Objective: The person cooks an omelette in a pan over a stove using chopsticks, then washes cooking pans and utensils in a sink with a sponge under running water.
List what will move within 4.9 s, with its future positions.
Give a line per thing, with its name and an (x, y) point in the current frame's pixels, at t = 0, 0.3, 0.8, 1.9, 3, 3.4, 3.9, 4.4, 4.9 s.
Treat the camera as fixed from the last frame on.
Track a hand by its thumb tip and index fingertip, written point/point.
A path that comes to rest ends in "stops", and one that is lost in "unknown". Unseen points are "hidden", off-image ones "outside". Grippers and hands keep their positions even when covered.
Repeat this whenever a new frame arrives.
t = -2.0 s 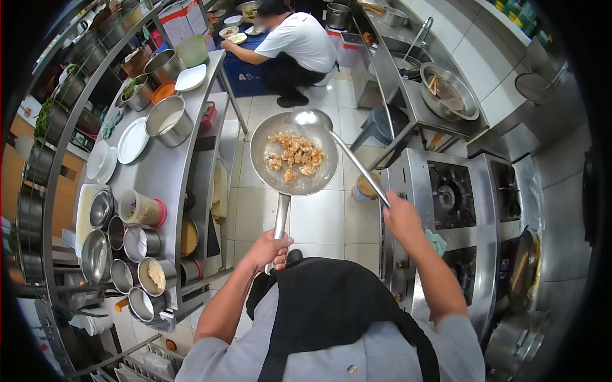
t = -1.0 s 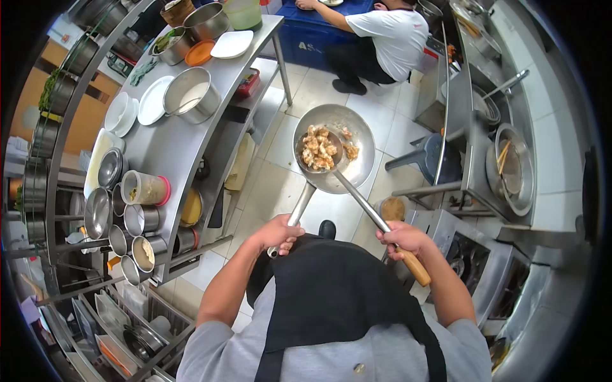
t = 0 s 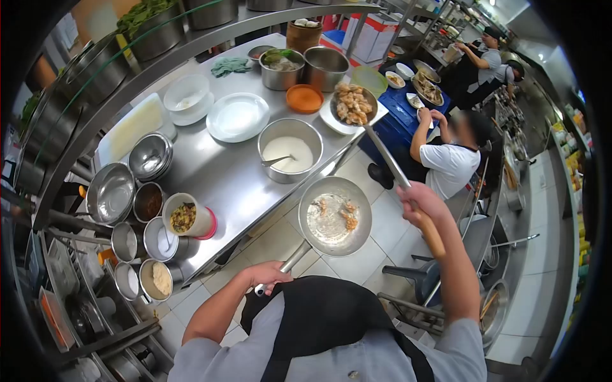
silver metal pan: (335, 216) (336, 212) (358, 210) (375, 223) (351, 206) (354, 200) (362, 228) (335, 251) (330, 240)
steel ladle with wooden handle: (354, 105) (355, 101) (369, 183) (373, 228) (353, 93) (379, 178) (364, 213) (336, 241) (336, 229)
fried meat pieces: (353, 105) (346, 116) stops
left hand: (292, 279)/(285, 279) (294, 276)/(287, 275) (319, 272)/(312, 270) (343, 275)/(337, 273) (316, 265)/(308, 263) (335, 258)/(327, 259) (372, 263)/(358, 278) (183, 224)/(183, 221) (186, 223)/(187, 221)
right hand: (402, 196)/(403, 196) (377, 190)/(380, 191) (422, 263)/(426, 256) (399, 302)/(400, 300) (381, 188)/(386, 183) (398, 275)/(397, 274) (361, 250)/(356, 252) (348, 267)/(344, 272) (344, 260)/(344, 262)

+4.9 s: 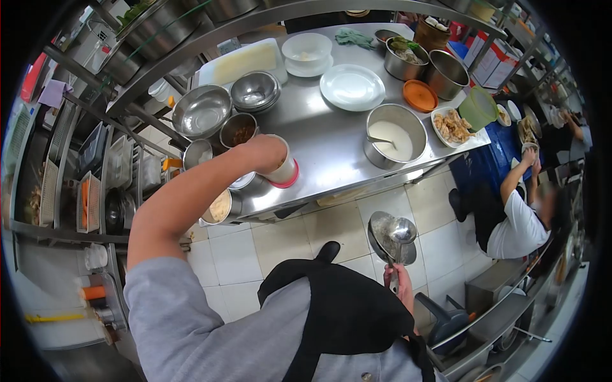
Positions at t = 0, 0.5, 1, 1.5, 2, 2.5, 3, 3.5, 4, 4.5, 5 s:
silver metal pan: (392, 239) (401, 242) (400, 252) (403, 272) (411, 271) (435, 273) (516, 317) (511, 329) stops
steel ladle with wooden handle: (403, 231) (411, 235) (415, 246) (419, 269) (427, 268) (459, 279) (531, 326) (520, 334) (518, 324) (516, 315) (516, 315)
pinch of yellow garnish: hidden (270, 155) (392, 66) (464, 117) (465, 128) hidden hidden hidden hidden hidden hidden
left hand: (271, 162)/(272, 161) (266, 166)/(270, 155) (390, 78)/(384, 77) (466, 109)/(461, 108) (477, 99)/(477, 96) (506, 169)/(510, 160) (500, 251)/(502, 247) (532, 312)/(531, 312) (533, 333)/(531, 338) (527, 334)/(524, 336) (529, 339)/(527, 338)
right hand: (395, 264)/(394, 265) (402, 266)/(401, 268) (400, 275)/(397, 276) (401, 290)/(396, 290) (406, 292)/(403, 292) (426, 315)/(423, 313) (507, 335)/(503, 336) (513, 329)/(510, 328) (535, 329)/(529, 333) (524, 327)/(521, 326) (520, 326)/(516, 326)

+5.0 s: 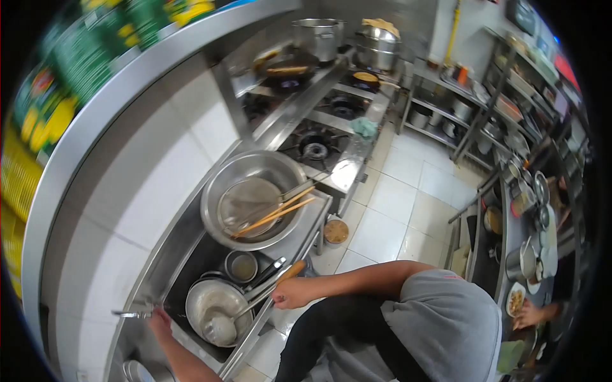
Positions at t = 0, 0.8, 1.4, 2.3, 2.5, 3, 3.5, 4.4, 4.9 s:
green cloth: (364, 127) (364, 127) (389, 100) (376, 95) (377, 96) (377, 96) (382, 94) (371, 112) (371, 112)
small black frying pan with wooden handle: (365, 79) (365, 79) (365, 79) (369, 73) (375, 69) (371, 69) (374, 66) (376, 73) (337, 45)
omelette: (365, 76) (365, 76) (365, 76) (369, 73) (377, 69) (371, 70) (374, 66) (376, 73) (335, 46)
left hand: (154, 306)/(159, 306) (387, 167)/(379, 160) (391, 101)/(388, 98) (387, 97)/(381, 92) (395, 99)/(390, 96) (394, 104)/(388, 101) (387, 85)/(381, 84) (399, 138)/(396, 142) (397, 174)/(393, 175)
right hand: (279, 306)/(285, 303) (425, 238)/(424, 241) (456, 178)/(456, 183) (388, 87)/(387, 89) (397, 81)/(395, 82) (393, 82)/(392, 83) (379, 83)/(378, 88) (396, 86)/(397, 86) (360, 57)/(359, 56)

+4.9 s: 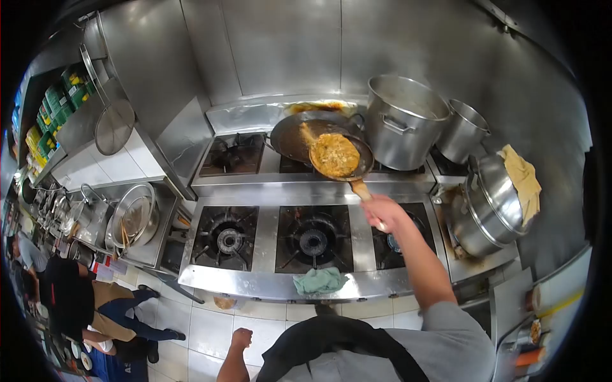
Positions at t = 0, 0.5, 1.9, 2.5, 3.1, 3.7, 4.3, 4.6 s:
small black frying pan with wooden handle: (341, 157) (299, 57) (334, 195) (381, 179) (393, 243) (411, 232) (420, 100) (388, 158)
omelette: (335, 156) (301, 57) (334, 195) (379, 167) (396, 238) (409, 236) (416, 85) (385, 145)
left hand: (250, 340)/(249, 336) (265, 335)/(262, 335) (252, 335)/(250, 335) (283, 334)/(280, 335) (299, 332)/(295, 331) (312, 331)/(307, 328) (315, 324)/(309, 321) (307, 335)/(301, 330)
right hand: (362, 208)/(364, 205) (316, 97)/(316, 96) (347, 258)/(348, 257) (403, 270)/(402, 263) (410, 295)/(412, 295) (417, 285)/(417, 284) (444, 196)/(446, 190) (410, 239)/(412, 238)

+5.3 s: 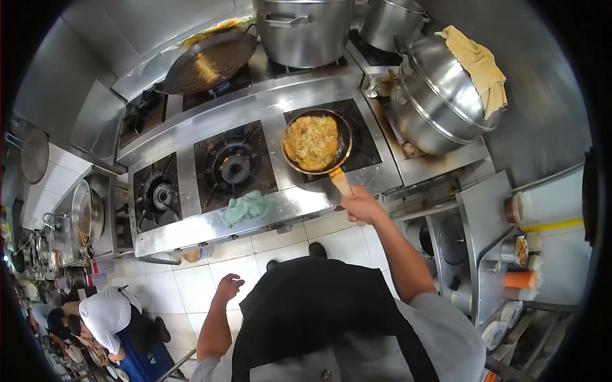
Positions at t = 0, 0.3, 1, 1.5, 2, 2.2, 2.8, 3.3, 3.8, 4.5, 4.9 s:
small black frying pan with wooden handle: (317, 142) (329, 138) (326, 134) (323, 136) (331, 133) stops
omelette: (311, 142) (323, 141) (325, 135) (322, 135) (324, 132) (327, 133) (333, 132) (328, 131) (333, 132) stops
long wooden chopstick: hidden hidden hidden hidden (103, 204) (201, 190) (281, 162) (302, 148) (312, 155) (302, 144) (262, 132)
long wooden chopstick: hidden hidden hidden hidden (105, 207) (203, 190) (284, 163) (356, 149) (357, 151) (330, 144) (327, 193)
left hand: (243, 283)/(240, 280) (252, 273)/(247, 271) (146, 259)/(147, 259) (81, 223)/(81, 224) (105, 243)/(108, 242) (196, 233)/(198, 235) (278, 195)/(282, 200) (287, 164)/(290, 157) (291, 170)/(298, 158) (282, 160)/(284, 152) (254, 170)/(258, 164)
right hand: (342, 202)/(340, 199) (347, 194)/(345, 193) (341, 202)/(346, 204) (307, 274)/(312, 276) (336, 181)/(342, 179) (341, 185)/(342, 180) (344, 180)/(348, 178) (362, 165)/(364, 164) (375, 172)/(374, 166) (351, 163)/(351, 160) (339, 223)/(344, 230)

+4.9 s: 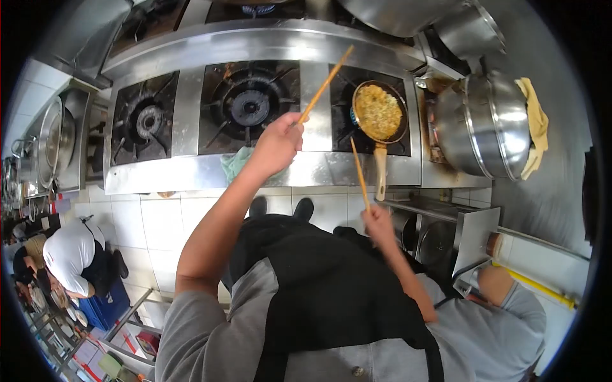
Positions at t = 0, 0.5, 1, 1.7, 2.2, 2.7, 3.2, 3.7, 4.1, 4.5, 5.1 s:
long wooden chopstick: (325, 85) (260, 124) (244, 126) (288, 144) (369, 136) (375, 136) (373, 112) (390, 117) (381, 124) (385, 142) (381, 138)
long wooden chopstick: (361, 175) (298, 201) (294, 194) (397, 231) (411, 154) (427, 152) (418, 127) (430, 128) (424, 135) (429, 147) (416, 150)
left hand: (300, 128)/(303, 120) (231, 169)/(239, 160) (218, 173)/(226, 166) (253, 171)/(260, 160) (341, 150)/(352, 135) (345, 149)/(355, 134) (351, 123)/(354, 114) (366, 128)/(365, 118) (362, 136)/(370, 123) (364, 152)/(371, 140) (358, 146)/(362, 135)
right hand: (364, 212)/(367, 221) (321, 179)/(311, 180) (318, 171)/(308, 171) (381, 241)/(376, 242) (429, 172)/(429, 172) (446, 166)/(446, 165) (426, 144)/(426, 142) (439, 150)/(440, 148) (438, 153)/(437, 151) (443, 167)/(442, 165) (435, 169)/(434, 166)

